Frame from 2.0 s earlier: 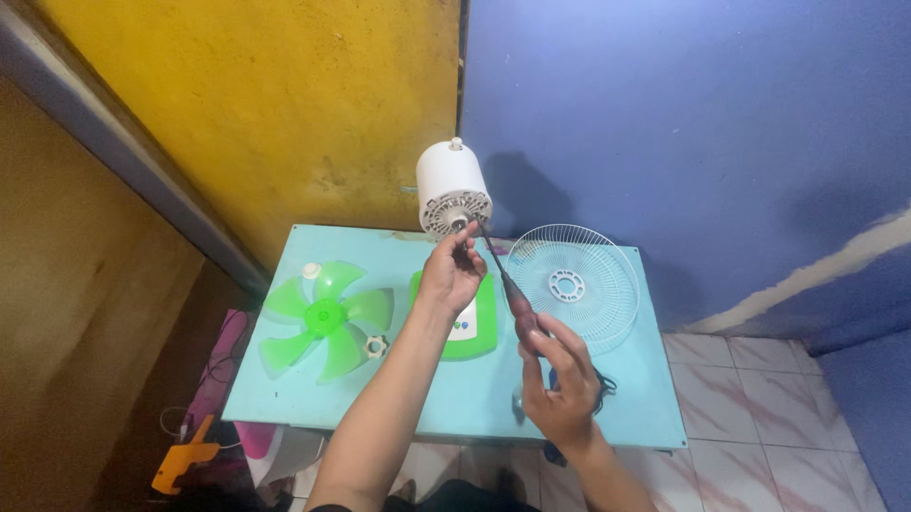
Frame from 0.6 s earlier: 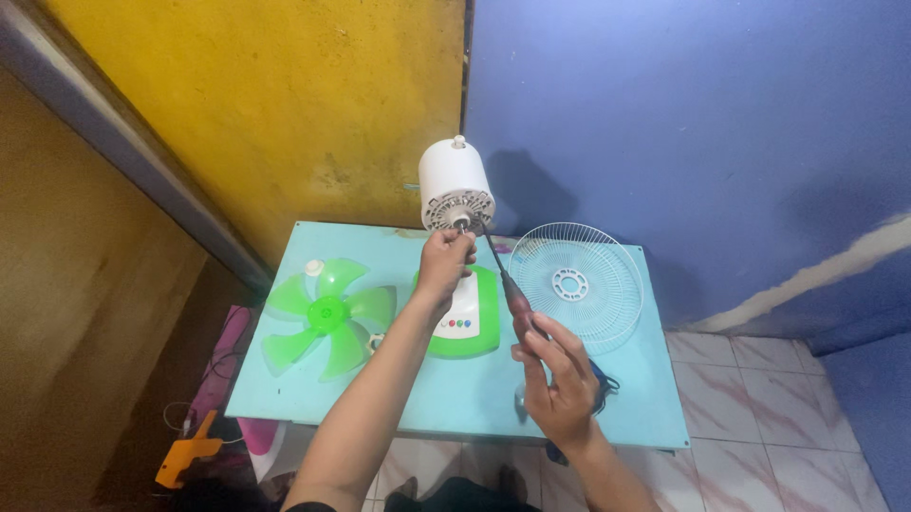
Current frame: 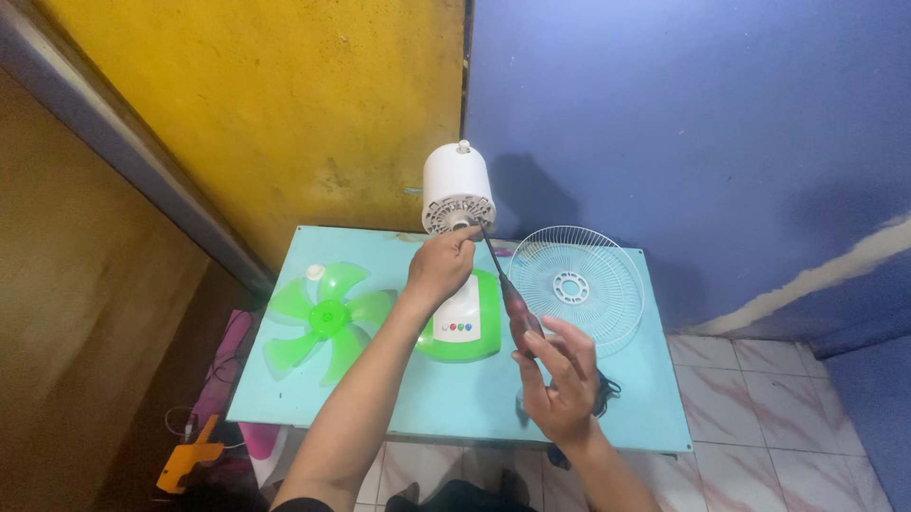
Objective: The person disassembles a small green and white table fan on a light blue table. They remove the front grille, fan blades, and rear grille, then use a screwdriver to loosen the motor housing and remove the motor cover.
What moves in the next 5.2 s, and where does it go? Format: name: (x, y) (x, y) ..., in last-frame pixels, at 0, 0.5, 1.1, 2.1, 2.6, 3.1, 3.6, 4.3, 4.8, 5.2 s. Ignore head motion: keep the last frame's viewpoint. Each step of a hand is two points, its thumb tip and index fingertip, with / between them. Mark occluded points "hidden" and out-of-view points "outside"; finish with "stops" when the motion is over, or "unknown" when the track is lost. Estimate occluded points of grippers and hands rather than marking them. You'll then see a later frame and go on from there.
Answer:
screwdriver with dark red handle: (512, 300) (512, 300) (509, 303) (509, 302) (511, 301) (509, 301) (512, 302) (491, 300) (483, 294) (482, 290)
left hand: (467, 243)/(479, 229) (469, 241)/(481, 229) (469, 241)/(480, 229) (470, 241)/(481, 230) (470, 242)/(480, 229) (471, 242)/(481, 229) (469, 242)/(481, 230) (444, 243)/(421, 225) (441, 225)/(431, 194) (438, 223)/(431, 196)
right hand: (519, 350)/(532, 336) (514, 352)/(531, 337) (510, 363)/(523, 344) (518, 351)/(525, 336) (520, 352)/(528, 335) (500, 364)/(526, 339) (512, 348)/(535, 327) (503, 352)/(523, 329) (489, 337)/(508, 314) (490, 339)/(509, 319)

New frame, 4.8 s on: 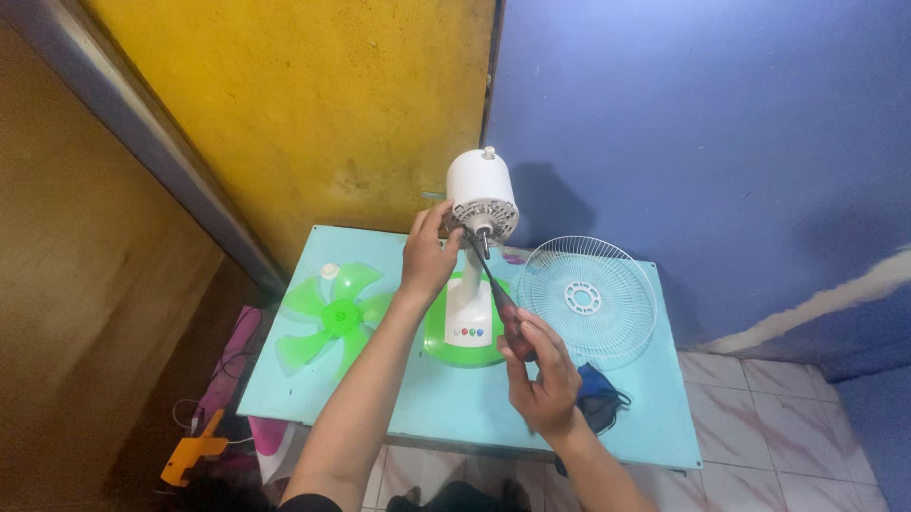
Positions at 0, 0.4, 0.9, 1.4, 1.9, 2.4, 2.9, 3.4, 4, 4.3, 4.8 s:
right hand: (507, 344)/(527, 322) (507, 346)/(528, 326) (500, 347)/(522, 328) (500, 363)/(504, 345) (496, 358)/(508, 347) (492, 359)/(507, 345) (493, 361)/(527, 342) (497, 357)/(512, 341) (492, 368)/(508, 353) (503, 358)/(514, 350) (502, 363)/(510, 355)

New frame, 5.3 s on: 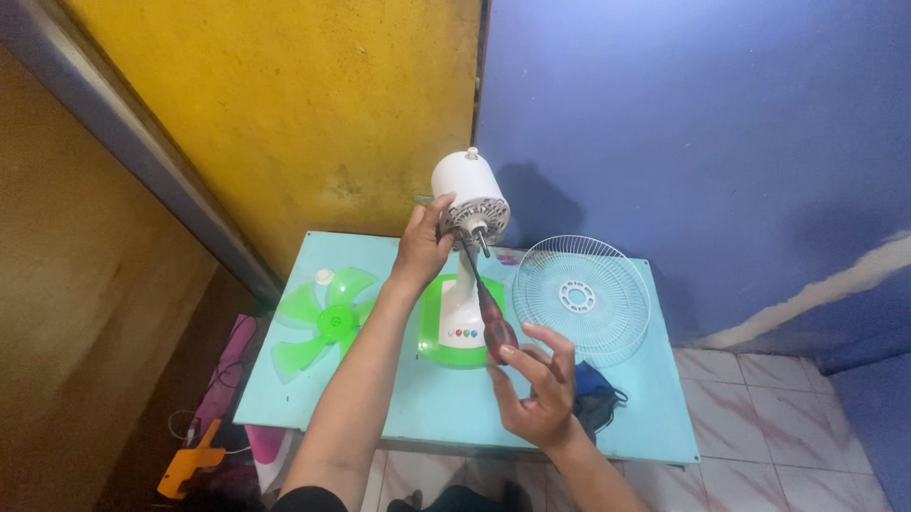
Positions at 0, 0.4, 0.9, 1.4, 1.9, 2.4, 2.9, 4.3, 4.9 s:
right hand: (496, 362)/(508, 346) (499, 362)/(508, 350) (496, 371)/(504, 356) (491, 375)/(509, 360) (480, 387)/(496, 370) (477, 385)/(490, 371) (491, 376)/(509, 363) (492, 374)/(490, 366) (484, 371)/(499, 358)

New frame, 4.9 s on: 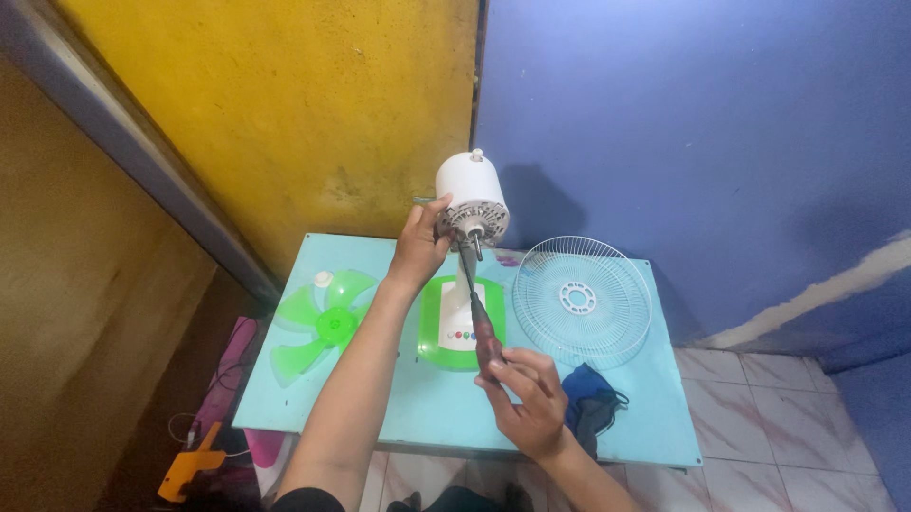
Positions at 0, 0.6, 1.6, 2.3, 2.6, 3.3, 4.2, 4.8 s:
screwdriver with dark red handle: (478, 313) (481, 311) (483, 312) (489, 322) (500, 324) (502, 322) (495, 322) (484, 325)
left hand: (450, 235)/(448, 198) (450, 235)/(447, 197) (449, 234)/(446, 197) (449, 236)/(446, 198) (440, 242)/(448, 192) (464, 243)/(467, 197) stops
right hand: (482, 375)/(496, 363) (497, 371)/(502, 362) (496, 368)/(506, 352) (500, 372)/(523, 354) (504, 374)/(531, 359) (503, 372)/(528, 354) (495, 374)/(521, 357) (476, 384)/(501, 366)

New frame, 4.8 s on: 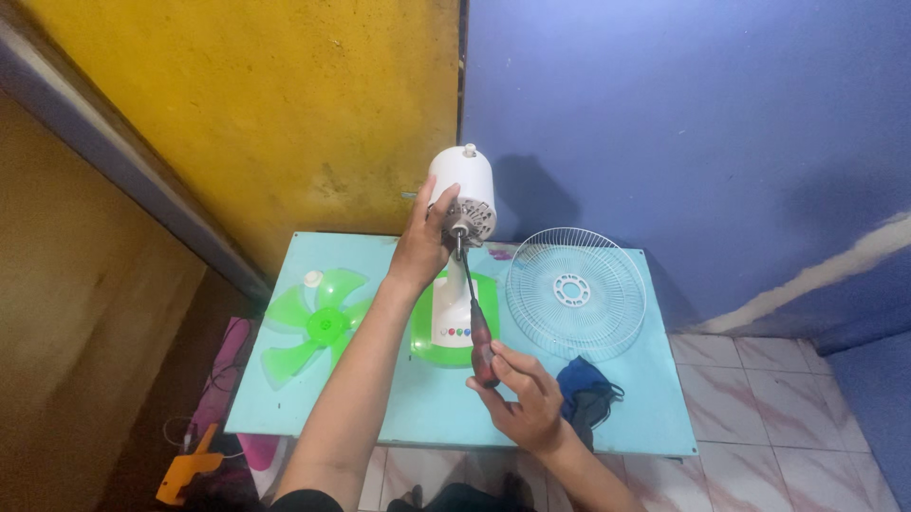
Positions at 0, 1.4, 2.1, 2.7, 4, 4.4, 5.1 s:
right hand: (471, 380)/(496, 361) (481, 377)/(493, 359) (491, 371)/(498, 363) stops

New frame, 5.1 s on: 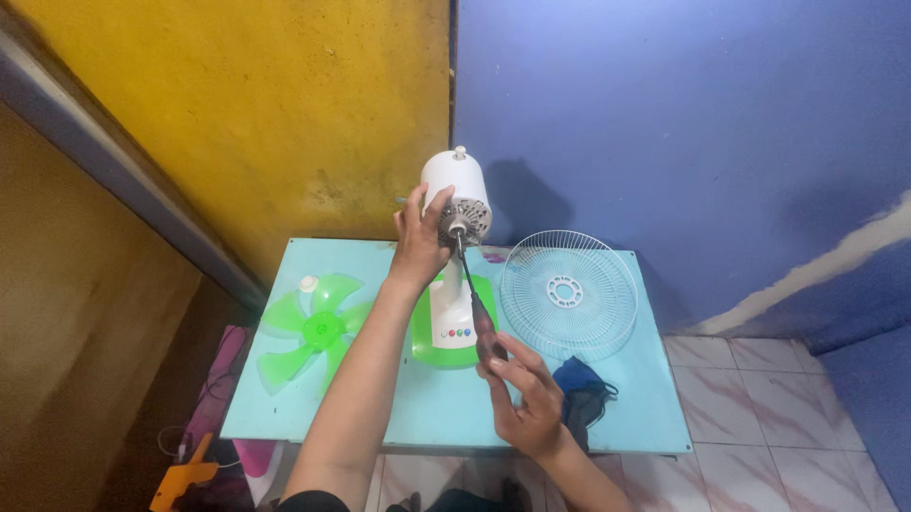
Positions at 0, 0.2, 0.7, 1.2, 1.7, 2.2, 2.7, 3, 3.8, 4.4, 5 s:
screwdriver with dark red handle: (480, 314) (479, 314) (481, 315) (476, 320) (473, 320) (478, 321) (493, 324) (527, 327) (541, 357) (538, 359) (527, 370)
left hand: (453, 245)/(450, 189) (461, 249)/(448, 190) (445, 246)/(445, 188) (446, 246)/(445, 188) (448, 246)/(446, 188) (453, 245)/(445, 189) (455, 243)/(444, 189) (455, 252)/(406, 200) (431, 236)/(424, 238) (433, 238)/(425, 240) (431, 232)/(424, 222)
right hand: (487, 374)/(497, 362) (481, 370)/(495, 361) (486, 374)/(505, 364) (484, 380)/(487, 384) (488, 383)/(482, 381) (490, 381)/(491, 378) (492, 380)/(516, 367) (531, 375)/(552, 371) (554, 386)/(564, 380) (549, 388)/(552, 375) (499, 227)/(501, 209)

